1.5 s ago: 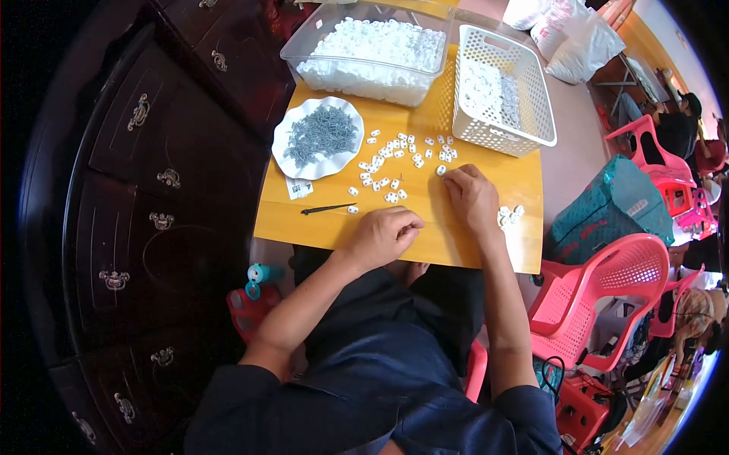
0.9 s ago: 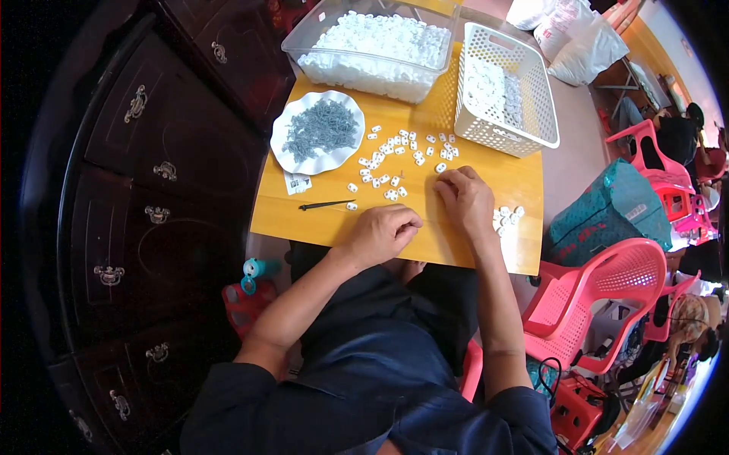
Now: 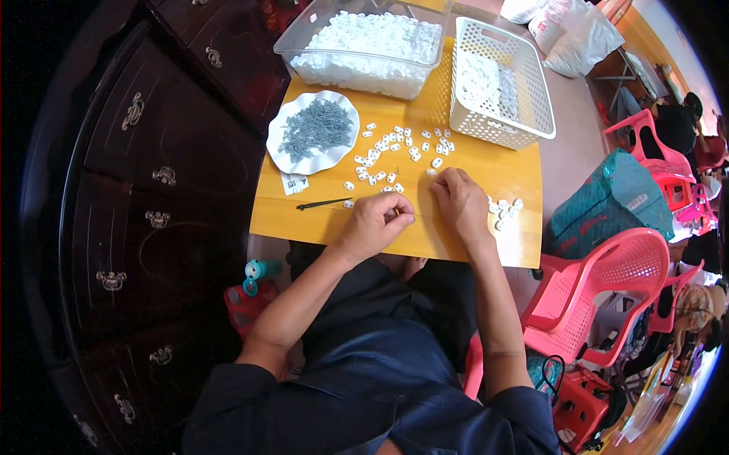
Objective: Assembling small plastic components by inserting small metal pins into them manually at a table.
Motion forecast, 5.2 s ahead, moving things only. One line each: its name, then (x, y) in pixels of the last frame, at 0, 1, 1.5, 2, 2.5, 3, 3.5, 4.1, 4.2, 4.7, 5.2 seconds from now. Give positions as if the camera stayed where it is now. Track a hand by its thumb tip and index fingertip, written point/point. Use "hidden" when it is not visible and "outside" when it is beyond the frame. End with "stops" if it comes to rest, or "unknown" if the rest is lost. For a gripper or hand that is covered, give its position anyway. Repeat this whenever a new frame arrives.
small white plastic insert: (431, 172) hidden hidden (436, 205) (430, 209) (434, 211) (428, 211) stops
left hand: (410, 215)/(408, 214) (410, 217)/(406, 216) (412, 217)/(409, 214) (418, 208)/(418, 206) (417, 204)/(419, 201) (422, 205)/(421, 202) (420, 205)/(420, 205) stops
right hand: (436, 185)/(444, 183) (424, 158)/(429, 154) (436, 206)/(434, 203) (439, 207)/(436, 202) (434, 209)/(430, 204) (437, 210)/(433, 209) (430, 213)/(431, 205) (429, 214)/(435, 207) (429, 214)/(436, 208) (428, 215)/(437, 212) (426, 215)/(438, 215)

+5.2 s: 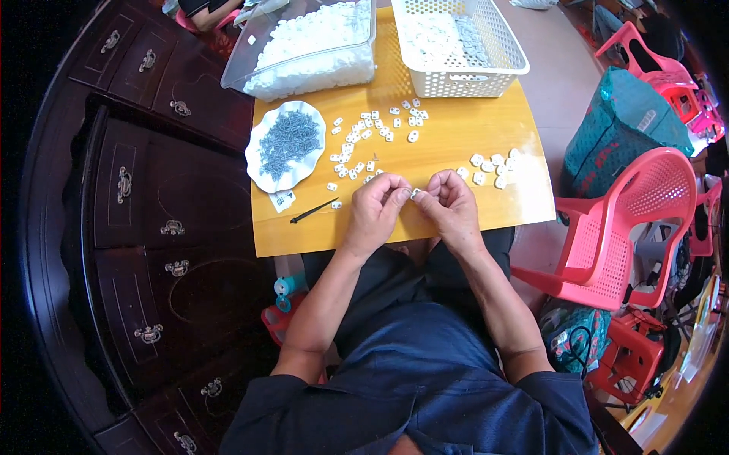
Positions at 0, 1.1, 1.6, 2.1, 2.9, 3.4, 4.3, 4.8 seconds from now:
white oval plastic housing: (412, 136) (412, 136) (412, 136) (412, 136) (413, 149) (413, 158) (408, 183) (408, 184)
small white plastic insert: (415, 193) (417, 189) (414, 193) (416, 193) (439, 173) (435, 176) (421, 189) (421, 190)
left hand: (407, 188)/(407, 191) (405, 189)/(408, 181) (405, 190)/(407, 186) (408, 191)/(410, 189) (412, 134)/(405, 128) (413, 162)/(411, 156) (406, 193)/(410, 175) (406, 192)/(409, 176)
right hand: (416, 194)/(429, 190) (421, 188)/(433, 184) (418, 193)/(430, 187) (417, 194)/(430, 189) (440, 175)/(443, 167) (437, 177)/(438, 170) (424, 190)/(424, 184) (423, 190)/(423, 185)

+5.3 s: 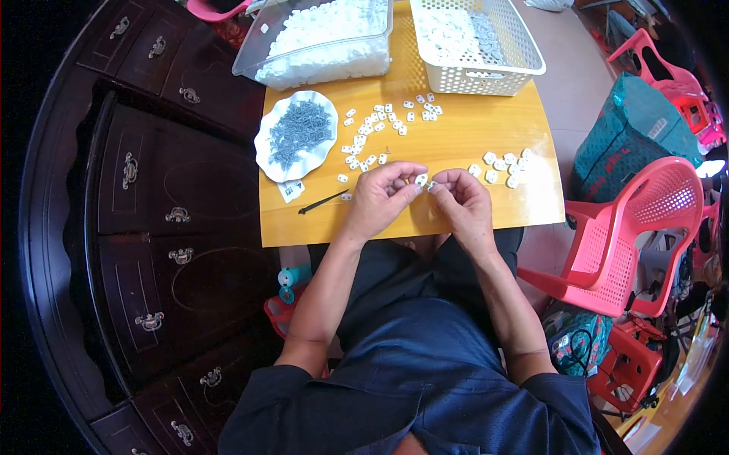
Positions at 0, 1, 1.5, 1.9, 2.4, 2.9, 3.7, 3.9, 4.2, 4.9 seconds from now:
white oval plastic housing: (420, 180) (424, 183) (422, 185) (424, 185) (429, 180) (426, 185) (429, 189) (428, 189) (427, 191) (447, 183)
small white plastic insert: (432, 187) (428, 187) (427, 188) (427, 188) (429, 185) (427, 188) (429, 191) (428, 190) (426, 193) (448, 184)
left hand: (418, 189)/(422, 171) (419, 192)/(426, 175) (418, 194)/(424, 176) (422, 197)/(429, 176) (429, 193)/(431, 167) (425, 192)/(428, 173) (431, 195)/(432, 177) (432, 195)/(431, 179) (430, 195)/(430, 180) (432, 209)/(430, 188)
right hand: (434, 187)/(434, 182) (432, 186)/(434, 179) (431, 187)/(435, 179) (431, 187)/(431, 180) (437, 181)/(434, 172) (440, 177)/(430, 183) (438, 182)/(434, 194) (438, 182)/(436, 197) (437, 184)/(435, 199) (455, 175)/(448, 185)

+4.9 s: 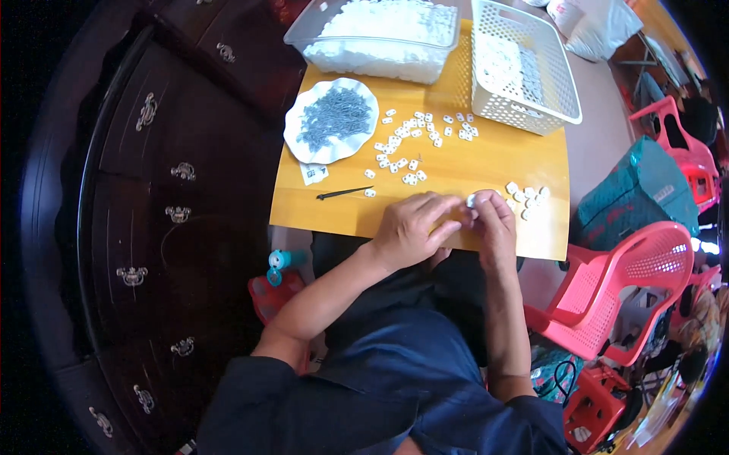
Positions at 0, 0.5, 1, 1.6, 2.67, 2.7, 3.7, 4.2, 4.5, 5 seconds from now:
white oval plastic housing: (470, 201) (532, 84) hidden hidden hidden hidden hidden hidden hidden hidden
left hand: (451, 223)/(455, 202) (429, 233)/(428, 229) (443, 240)/(446, 214) (531, 233)/(551, 190) (503, 288)/(522, 271) (502, 290)/(521, 272) (460, 221)/(462, 212) (469, 225)/(469, 218) (476, 227)/(476, 219) (469, 228)/(469, 219)
right hand: (478, 196)/(470, 203) (531, 87)/(533, 86) (581, 174)/(582, 164) (580, 216)/(557, 196) (495, 262)/(487, 247) (491, 266)/(488, 249) (504, 46)/(510, 34) (385, 37)/(399, 19) (410, 52)/(417, 36) (401, 37)/(410, 36)

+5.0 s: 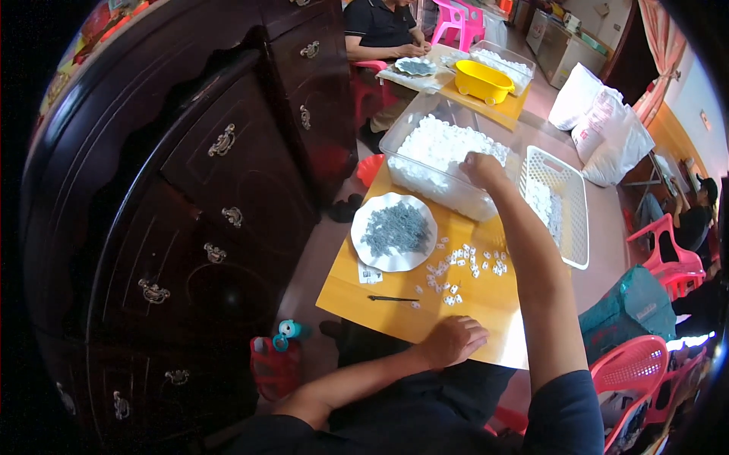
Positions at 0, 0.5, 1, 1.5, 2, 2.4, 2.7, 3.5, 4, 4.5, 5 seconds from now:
handful of white plastic pieces: (466, 168) (495, 158) (494, 213) (489, 256) (483, 296) (476, 294) (471, 296) (479, 296) (488, 306) (494, 307) (482, 309)
left hand: (484, 342)/(485, 335) (482, 338)/(484, 332) (477, 342)/(483, 326) (452, 335)/(461, 319) (454, 332)/(461, 313) (456, 330)/(462, 307) (450, 330)/(457, 307) (456, 312)/(460, 287) (453, 321)/(459, 294) (477, 338)/(488, 307) (484, 263)/(473, 227)
right hand: (462, 165)/(468, 164) (495, 147)/(494, 148) (490, 284)/(493, 277) (474, 293)/(478, 284) (483, 305)/(493, 285) (478, 302)/(490, 278) (471, 308)/(475, 287) (473, 307)/(480, 285) (514, 297)/(519, 281) (525, 298)/(524, 285) (535, 299)/(530, 286)

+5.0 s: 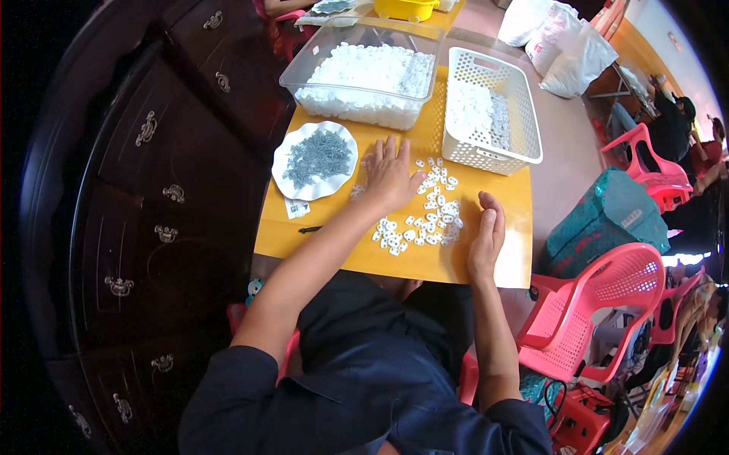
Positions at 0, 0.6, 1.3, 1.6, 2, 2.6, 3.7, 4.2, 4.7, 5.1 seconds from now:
handful of white plastic pieces: (431, 225) (431, 225) (442, 226) (447, 226) (453, 226) (454, 255) (438, 302) (434, 298) (428, 289) hidden
left hand: (424, 177)/(405, 142) (439, 193)/(437, 166) (439, 204)/(442, 178) (447, 223)/(452, 200) (440, 226)/(448, 205) (442, 279)/(457, 254) (435, 301)/(454, 284) (454, 286)/(463, 274) (450, 262)/(462, 244) (442, 303)/(460, 284)
right hand: (489, 207)/(482, 194) (464, 218)/(475, 199) (449, 200)/(459, 183) (464, 198)/(467, 180) (503, 221)/(499, 208) (457, 272)/(429, 274) (439, 271)/(422, 267) (438, 267)/(420, 265) (438, 267)/(416, 264) (446, 270)/(430, 267)

